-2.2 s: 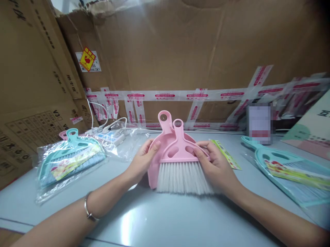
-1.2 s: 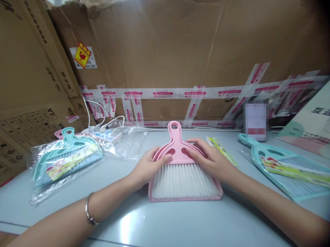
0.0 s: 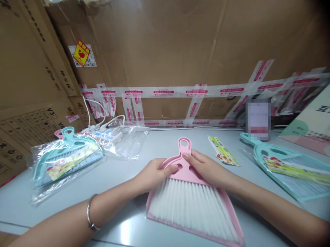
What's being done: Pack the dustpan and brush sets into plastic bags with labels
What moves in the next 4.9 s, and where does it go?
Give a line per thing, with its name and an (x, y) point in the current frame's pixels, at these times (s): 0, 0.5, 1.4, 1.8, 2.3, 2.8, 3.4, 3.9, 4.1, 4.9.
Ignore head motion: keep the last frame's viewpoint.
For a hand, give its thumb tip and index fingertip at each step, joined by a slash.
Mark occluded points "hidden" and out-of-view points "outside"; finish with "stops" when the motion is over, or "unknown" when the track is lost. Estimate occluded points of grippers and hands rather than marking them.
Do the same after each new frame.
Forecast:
pink dustpan: (189, 187) (174, 160) (174, 158) (168, 150) (171, 152) (176, 149) (176, 163) (178, 154) (174, 162) (178, 153)
pink brush with white bristles: (188, 183) (173, 156) (173, 154) (168, 147) (169, 147) (173, 146) (171, 158) (174, 146) (172, 152) (175, 146)
yellow-green paper label: (223, 151) (223, 151) (220, 150) (183, 169) (181, 154) (181, 151) (184, 160) (184, 151) (183, 155) (185, 157)
clear plastic bag: (129, 141) (129, 141) (129, 141) (129, 141) (129, 141) (129, 137) (145, 133) (158, 130) (162, 135) (167, 137)
left hand: (181, 165)/(178, 175) (165, 147)/(165, 153) (165, 145)/(165, 148) (162, 141)/(163, 142) (173, 154)/(166, 141) (154, 141)/(156, 144) (142, 149)/(150, 135) (165, 157)/(171, 143) (171, 164)/(180, 145) (174, 168)/(179, 157)
right hand: (182, 151)/(184, 163) (220, 137)/(224, 138) (212, 141)/(221, 139) (182, 157)/(189, 145) (191, 144)/(205, 133) (187, 149)/(187, 141) (187, 154)/(183, 148) (187, 151)/(184, 143) (183, 155)/(178, 150) (187, 154)/(183, 147)

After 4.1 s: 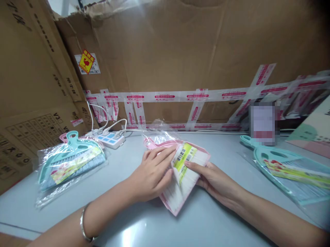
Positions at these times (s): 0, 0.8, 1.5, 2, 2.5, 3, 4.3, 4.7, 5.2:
pink dustpan: (175, 168) (179, 159) (184, 146) (182, 151) (183, 149) (174, 149) (176, 139) (178, 139) (177, 148)
pink brush with white bristles: (173, 158) (176, 152) (181, 142) (178, 146) (180, 145) (173, 144) (176, 134) (178, 135) (176, 144)
yellow-green paper label: (183, 162) (184, 164) (188, 155) (184, 158) (183, 159) (177, 152) (176, 144) (178, 144) (179, 153)
clear plastic bag: (162, 142) (167, 143) (175, 136) (174, 142) (178, 142) (174, 146) (172, 138) (174, 140) (174, 153)
left hand: (172, 171)/(181, 151) (175, 174)/(180, 163) (142, 138)/(136, 130) (178, 165)/(172, 155) (172, 165)/(169, 152) (161, 150)/(161, 154) (158, 149)/(161, 147) (160, 151)/(149, 128) (165, 156)/(165, 152)
right hand: (184, 161)/(180, 156) (188, 160)/(184, 153) (193, 153)/(193, 144) (190, 154)/(190, 148) unknown

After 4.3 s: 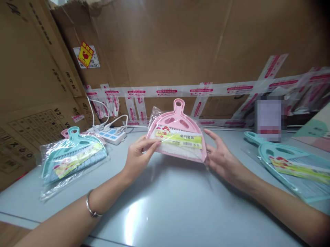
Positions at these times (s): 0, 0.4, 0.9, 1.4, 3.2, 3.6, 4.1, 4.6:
pink dustpan: (178, 134) (180, 135) (178, 144) (170, 141) (170, 151) (191, 171) (198, 179) (185, 181)
pink brush with white bristles: (178, 129) (180, 130) (178, 140) (169, 138) (172, 150) (194, 171) (198, 173) (179, 164)
yellow-green paper label: (178, 139) (180, 139) (181, 148) (175, 146) (220, 149) (231, 150) stops
clear plastic bag: (174, 133) (176, 135) (176, 148) (179, 166) hidden (146, 130) stops
left hand: (159, 144)/(162, 142) (161, 146)/(150, 123) (167, 151)/(166, 147) (158, 141)/(155, 144) (159, 145)/(163, 132) (183, 171)/(185, 143) (189, 175)/(189, 148) (181, 168)/(180, 153)
right hand: (202, 156)/(202, 131) (196, 150)/(206, 130) (194, 157)/(194, 141) (200, 152)/(196, 146) (217, 133)/(221, 126) (183, 166)/(181, 155) (187, 168)/(189, 157) (185, 165)/(177, 161)

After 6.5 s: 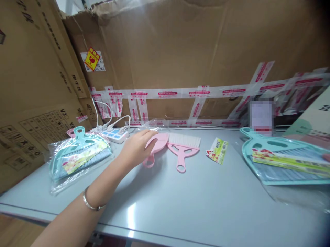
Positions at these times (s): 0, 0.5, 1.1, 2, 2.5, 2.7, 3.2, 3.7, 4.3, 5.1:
teal dustpan: (233, 156) (171, 154) (169, 141) (194, 135) (176, 131) (196, 139) (146, 121) (154, 139) (154, 144) (171, 166)
teal brush with blue bristles: hidden (170, 146) (167, 137) (188, 130) (172, 131) (188, 142) (218, 110) (187, 141) (187, 143) (196, 143)
yellow-green paper label: hidden (180, 151) (171, 138) (202, 133) (224, 130) (233, 138) stops
clear plastic bag: (238, 169) (187, 171) (172, 144) (107, 120) (99, 164) stops
left hand: (155, 139)/(158, 135) (160, 137)/(142, 121) (151, 129)/(138, 127) (142, 122)/(134, 110) (162, 132)/(159, 122) (175, 144)/(174, 132) (145, 125)/(138, 119) (154, 148)/(149, 145) (159, 150)/(149, 150) (152, 122)/(144, 113)

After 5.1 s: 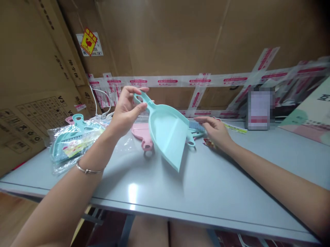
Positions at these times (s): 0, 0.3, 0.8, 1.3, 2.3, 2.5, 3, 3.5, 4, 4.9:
yellow-green paper label: (210, 143) (210, 143) (210, 143) (210, 143) (210, 143) (210, 143) (210, 143) (210, 143) (210, 143) (216, 136)
teal dustpan: (167, 134) (182, 146) (184, 141) (179, 139) (178, 140) (170, 139) (181, 143) (186, 143) (187, 144) (183, 143)
teal brush with blue bristles: (194, 130) (196, 130) (199, 128) (202, 126) (220, 106) (187, 138) (183, 142) (185, 140) (185, 142) (182, 140)
left hand: (151, 104)/(143, 95) (176, 113)/(174, 102) (171, 132)/(177, 123) (168, 127)/(173, 122) (166, 127)/(172, 122) (169, 120)/(173, 124) (181, 131)/(179, 125) (180, 128)/(181, 124) (179, 128)/(181, 125) (175, 127)/(177, 125)
right hand: (202, 124)/(191, 120) (193, 127)/(183, 127) (199, 121)/(191, 129) (194, 141)/(183, 133) (233, 102)/(224, 101) (195, 125)/(192, 123) (191, 128)/(191, 126) (191, 126)/(192, 119) (190, 127)/(183, 124) (213, 136)/(218, 131)

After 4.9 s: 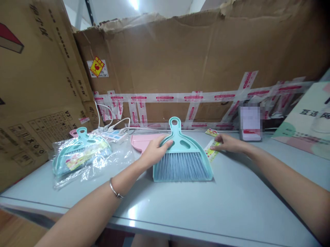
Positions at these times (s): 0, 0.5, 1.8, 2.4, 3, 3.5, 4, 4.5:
yellow-green paper label: (212, 149) hidden (183, 148) (190, 139) (199, 134) (213, 123) (204, 148) (181, 158)
clear plastic bag: hidden hidden hidden hidden (154, 121) (140, 110) (144, 138) (162, 138)
teal dustpan: (180, 156) (180, 155) (178, 146) (187, 136) (198, 130) (209, 121) (198, 146) (178, 159)
teal brush with blue bristles: (179, 153) (179, 153) (176, 142) (186, 134) (196, 128) (207, 118) (196, 144) (176, 155)
left hand: (172, 141)/(175, 138) (172, 140)/(173, 139) (175, 143)/(167, 132) (162, 134)/(159, 127) (150, 116)/(152, 117) (141, 87)/(146, 91) (163, 112)/(164, 117) (186, 122)/(190, 127)

